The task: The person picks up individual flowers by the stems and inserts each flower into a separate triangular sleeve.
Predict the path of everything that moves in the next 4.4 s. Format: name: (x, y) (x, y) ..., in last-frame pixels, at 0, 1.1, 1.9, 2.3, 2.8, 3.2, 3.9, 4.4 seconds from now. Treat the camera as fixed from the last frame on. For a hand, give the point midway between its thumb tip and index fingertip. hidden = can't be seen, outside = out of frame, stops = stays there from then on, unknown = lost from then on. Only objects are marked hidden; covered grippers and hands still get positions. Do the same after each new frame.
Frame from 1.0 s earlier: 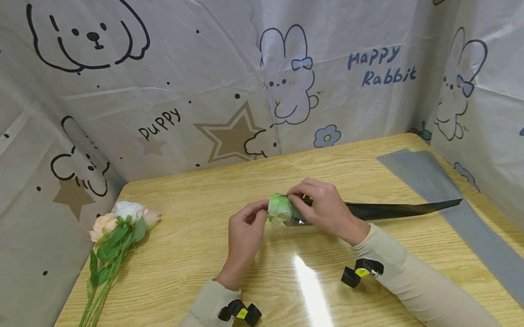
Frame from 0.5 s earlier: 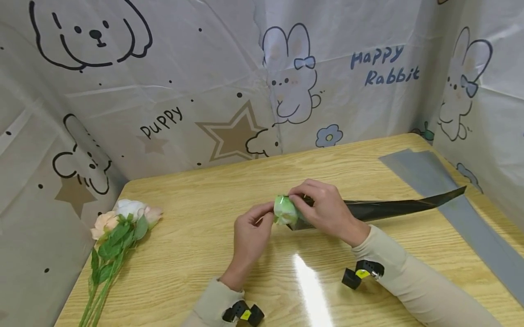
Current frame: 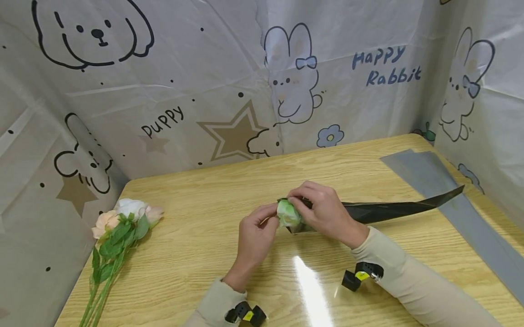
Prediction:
pale green rose: (288, 213) (292, 216) (292, 207) (297, 202) (296, 208) (297, 210) (297, 214) (298, 215)
left hand: (275, 208) (280, 214) (272, 205) (275, 207) (279, 211) (282, 214) (285, 219) (285, 220)
right hand: (282, 197) (281, 198) (288, 189) (293, 185) (288, 190) (286, 193) (282, 197) (282, 196)

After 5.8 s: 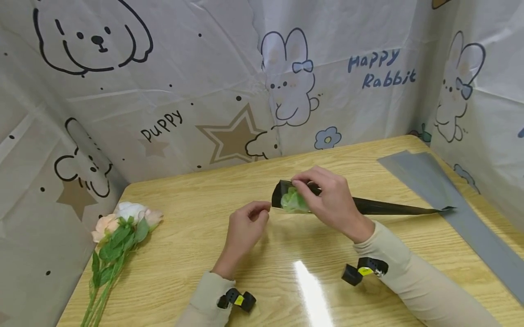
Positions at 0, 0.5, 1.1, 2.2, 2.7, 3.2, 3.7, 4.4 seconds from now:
pale green rose: (295, 201) (281, 198) (270, 210) (240, 148) (256, 151) (264, 171) (262, 182) (262, 185)
black triangular sleeve: (365, 206) (357, 206) (349, 202) (291, 220) (280, 228) (274, 239) (269, 243) (265, 247)
left hand: (265, 207) (291, 205) (296, 203) (251, 174) (251, 177) (257, 192) (255, 200) (252, 200)
right hand: (286, 182) (276, 180) (270, 189) (281, 192) (277, 200) (274, 217) (272, 226) (271, 228)

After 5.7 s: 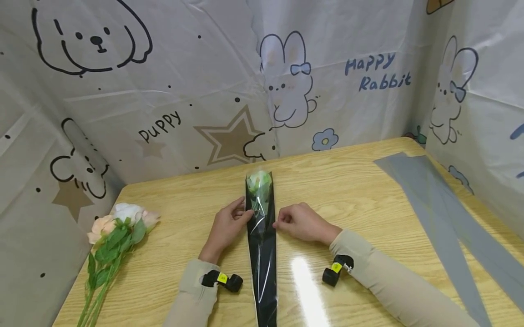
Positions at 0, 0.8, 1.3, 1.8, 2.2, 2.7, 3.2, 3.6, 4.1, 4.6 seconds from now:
gray translucent triangular sleeve: (440, 229) (440, 229) (440, 229) (440, 229) (440, 229) (395, 165) (394, 164) (444, 205) (442, 201) (417, 215)
left hand: (244, 201) (244, 201) (244, 201) (242, 201) (237, 198) (233, 194) (232, 191) (234, 189) (240, 189) (244, 190)
right hand: (271, 225) (299, 188) (355, 158) (386, 164) (390, 169) (391, 173) (390, 173) (387, 167) (368, 155) (340, 155)

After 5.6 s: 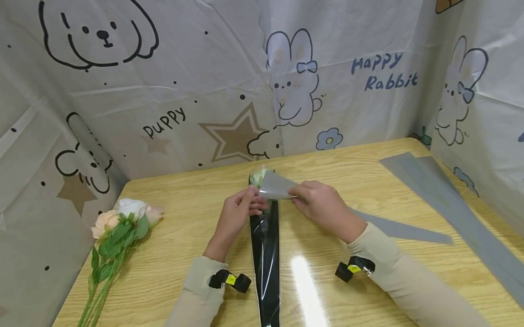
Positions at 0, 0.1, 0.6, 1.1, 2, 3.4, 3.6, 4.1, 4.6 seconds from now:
gray translucent triangular sleeve: (364, 221) (358, 220) (353, 223) (353, 223) (353, 221) (356, 229) (357, 228) (357, 222) (355, 218)
left hand: (254, 188) (253, 189) (259, 196) (259, 203) (266, 201) (266, 200) (265, 201) stops
right hand: (284, 196) (280, 201) (272, 217) (276, 212) (272, 203) (274, 207) (275, 205) stops

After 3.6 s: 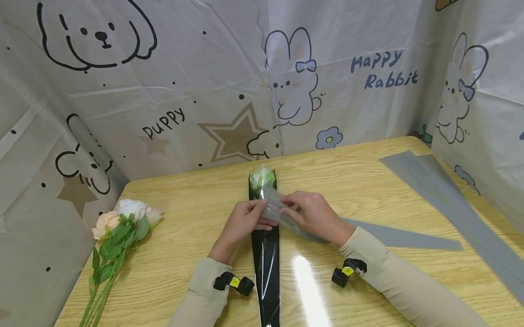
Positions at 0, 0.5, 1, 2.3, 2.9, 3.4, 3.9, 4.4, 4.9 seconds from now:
gray translucent triangular sleeve: (357, 228) (356, 222) (355, 217) (357, 218) stops
pale pink rose: (141, 230) (141, 230) (141, 230) (141, 230) (141, 230) (141, 230) (145, 230) (149, 229) (157, 213)
left hand: (265, 201) (263, 205) (261, 203) (216, 190) (162, 209) (135, 234) (144, 237) (145, 235) (152, 220)

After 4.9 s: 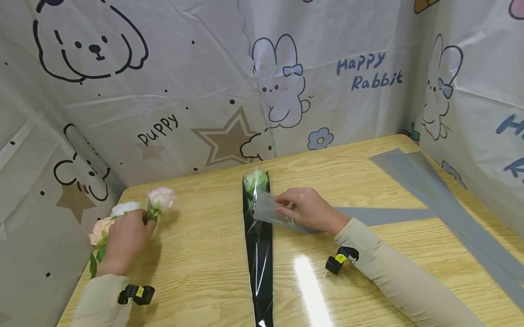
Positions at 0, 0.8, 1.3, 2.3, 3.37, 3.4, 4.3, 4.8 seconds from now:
pale pink rose: (152, 216) (149, 193) (141, 187) (151, 180) (173, 179) (175, 179) (207, 180) (221, 182)
left hand: (148, 223) (148, 191) (137, 177) (134, 172) (157, 173) (159, 173) (191, 172) (208, 174)

